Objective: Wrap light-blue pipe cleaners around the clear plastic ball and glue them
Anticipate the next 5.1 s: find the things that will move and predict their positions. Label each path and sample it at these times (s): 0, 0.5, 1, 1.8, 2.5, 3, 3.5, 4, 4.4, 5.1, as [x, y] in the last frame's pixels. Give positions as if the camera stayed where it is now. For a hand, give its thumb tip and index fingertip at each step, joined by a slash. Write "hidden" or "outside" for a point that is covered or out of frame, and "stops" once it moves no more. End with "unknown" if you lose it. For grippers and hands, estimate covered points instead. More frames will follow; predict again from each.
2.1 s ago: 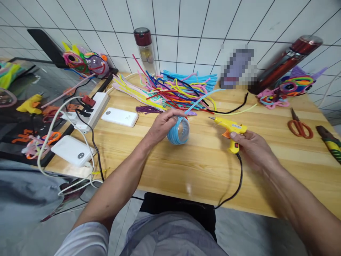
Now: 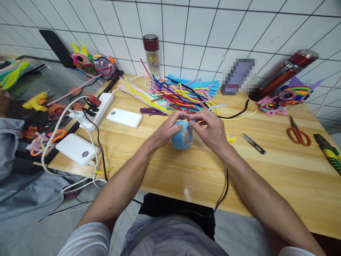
clear plastic ball wrapped in light-blue pipe cleaners: [182, 134] [182, 135] [182, 135] [183, 134] [184, 132] [188, 127] [187, 126] [187, 129] stops
left hand: [184, 127]/[189, 120] [182, 133]/[188, 122] [182, 132]/[187, 124] [182, 130]/[188, 119] [183, 132]/[188, 121] [186, 129]/[190, 111] [188, 130]/[189, 112] [190, 134]/[191, 115] stops
right hand: [190, 121]/[188, 121] [188, 123]/[187, 123] [188, 124]/[186, 123] [177, 148]/[182, 121] [179, 144]/[185, 120] [183, 139]/[189, 116] [192, 129]/[193, 114] [195, 123]/[197, 125] stops

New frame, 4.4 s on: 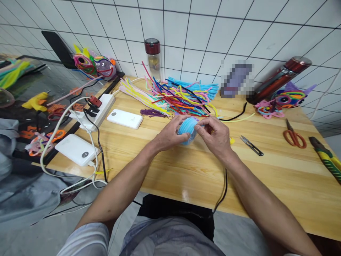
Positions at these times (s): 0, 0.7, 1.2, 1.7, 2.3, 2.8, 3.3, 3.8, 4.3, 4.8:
left hand: [189, 136]/[191, 117] [191, 135]/[191, 118] [191, 132]/[191, 121] [191, 132]/[188, 122] [190, 131]/[189, 120] [188, 133]/[191, 121] [190, 133]/[187, 124] [188, 134]/[186, 125] [189, 133]/[189, 125] [187, 129]/[188, 123]
right hand: [195, 125]/[197, 128] [195, 126]/[197, 129] [194, 127]/[196, 130] [193, 128]/[193, 131] [198, 127]/[197, 129] [196, 129]/[196, 131] [194, 129]/[195, 129] [194, 129]/[194, 130] [193, 129]/[194, 131] [201, 122]/[202, 121]

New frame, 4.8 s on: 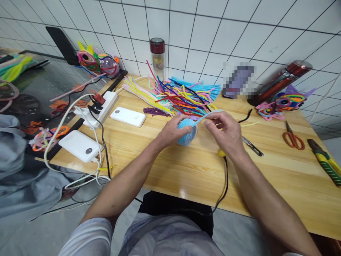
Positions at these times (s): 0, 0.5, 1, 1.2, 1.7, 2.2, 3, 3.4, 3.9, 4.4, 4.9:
clear plastic ball wrapped in light-blue pipe cleaners: [186, 132] [183, 123] [183, 123] [184, 124] [189, 130] [192, 132] [191, 133] [191, 134] [191, 134] [189, 130] [188, 124]
yellow hot glue gun: [222, 151] [224, 138] [243, 132] [234, 130] [233, 127] [229, 131] [228, 132] [228, 133] [230, 132] [245, 126] [218, 138]
left hand: [190, 128]/[191, 122] [185, 118]/[182, 111] [182, 114]/[181, 111] [181, 113]/[181, 112] [189, 122]/[190, 118] [192, 124]/[193, 121] [192, 125]/[194, 121] [192, 126]/[195, 121] [193, 126]/[195, 122] [188, 121]/[189, 117] [188, 118]/[187, 112]
right hand: [204, 121]/[204, 121] [217, 146]/[228, 152] [234, 143]/[234, 140] [231, 139]/[225, 135] [226, 137]/[219, 136] [223, 139]/[214, 141] [222, 139]/[217, 145] [221, 140]/[218, 145] [223, 139]/[220, 145] [241, 130]/[235, 135] [217, 140]/[224, 134]

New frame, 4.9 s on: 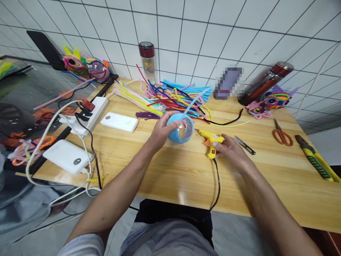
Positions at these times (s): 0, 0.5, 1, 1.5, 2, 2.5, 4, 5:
clear plastic ball wrapped in light-blue pipe cleaners: [181, 128] [188, 138] [188, 138] [187, 137] [188, 136] [189, 136] [198, 138] [197, 139]
yellow hot glue gun: [212, 140] [211, 152] stops
left hand: [180, 122]/[179, 115] [193, 135]/[193, 125] [192, 135]/[192, 124] [191, 132]/[191, 123] [193, 133]/[191, 122] [195, 137]/[192, 123] [200, 153]/[200, 122] [187, 131]/[198, 117]
right hand: [211, 142]/[217, 136] [202, 129]/[196, 126] [203, 130]/[197, 132] [202, 130]/[195, 129] [203, 129]/[197, 130] [203, 131]/[201, 133] [209, 134]/[198, 122] [204, 135]/[198, 122]

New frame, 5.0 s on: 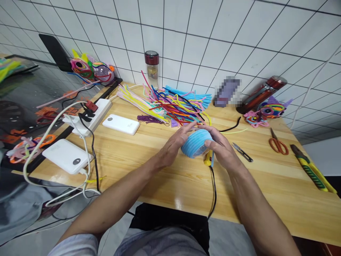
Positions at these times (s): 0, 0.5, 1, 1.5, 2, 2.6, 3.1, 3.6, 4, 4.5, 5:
clear plastic ball wrapped in light-blue pipe cleaners: [196, 144] [198, 142] [201, 140] [195, 144] [195, 142] [195, 141] [195, 141] [194, 143] [194, 144] [190, 137] [183, 127]
yellow hot glue gun: [208, 158] [208, 158] [208, 158] [208, 158] [208, 158] [208, 158] [208, 158] [208, 158] [208, 158] [208, 158] [207, 145]
left hand: [187, 136]/[198, 123] [190, 137]/[190, 137] [180, 123]/[175, 122] [200, 150]/[202, 129] [198, 146]/[196, 127] [198, 144]/[195, 127] [197, 141]/[197, 128] [199, 145]/[197, 128] [199, 147]/[198, 129] [193, 137]/[188, 124] [186, 127]/[177, 115]
right hand: [203, 141]/[197, 127] [203, 139]/[199, 128] [209, 135]/[204, 126] [196, 143]/[195, 129] [203, 137]/[198, 127] [202, 136]/[199, 127] [202, 136]/[198, 128] [199, 138]/[195, 128] [197, 140]/[194, 129] [218, 134]/[225, 122] [204, 150]/[215, 142]

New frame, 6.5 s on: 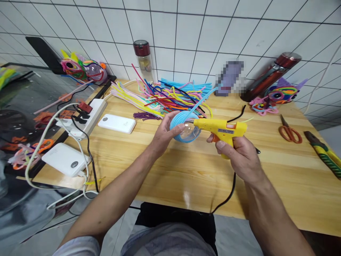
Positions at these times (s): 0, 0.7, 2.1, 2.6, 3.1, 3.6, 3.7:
clear plastic ball wrapped in light-blue pipe cleaners: [185, 127] [186, 127] [186, 127] [186, 127] [186, 129] [178, 120] [179, 121]
yellow hot glue gun: [223, 132] [222, 132] [222, 132] [224, 131] [244, 122] [219, 135] [210, 139]
left hand: [185, 124]/[180, 113] [186, 125]/[180, 113] [187, 126]/[181, 114] [187, 125]/[181, 114] [184, 122]/[180, 116] [175, 115]/[170, 108] [176, 116]/[171, 109]
right hand: [215, 140]/[211, 139] [214, 142]/[211, 142] [214, 141]/[213, 141] [216, 140]/[213, 140] [235, 130]/[232, 133] [211, 138]/[215, 133] [205, 141]/[212, 132]

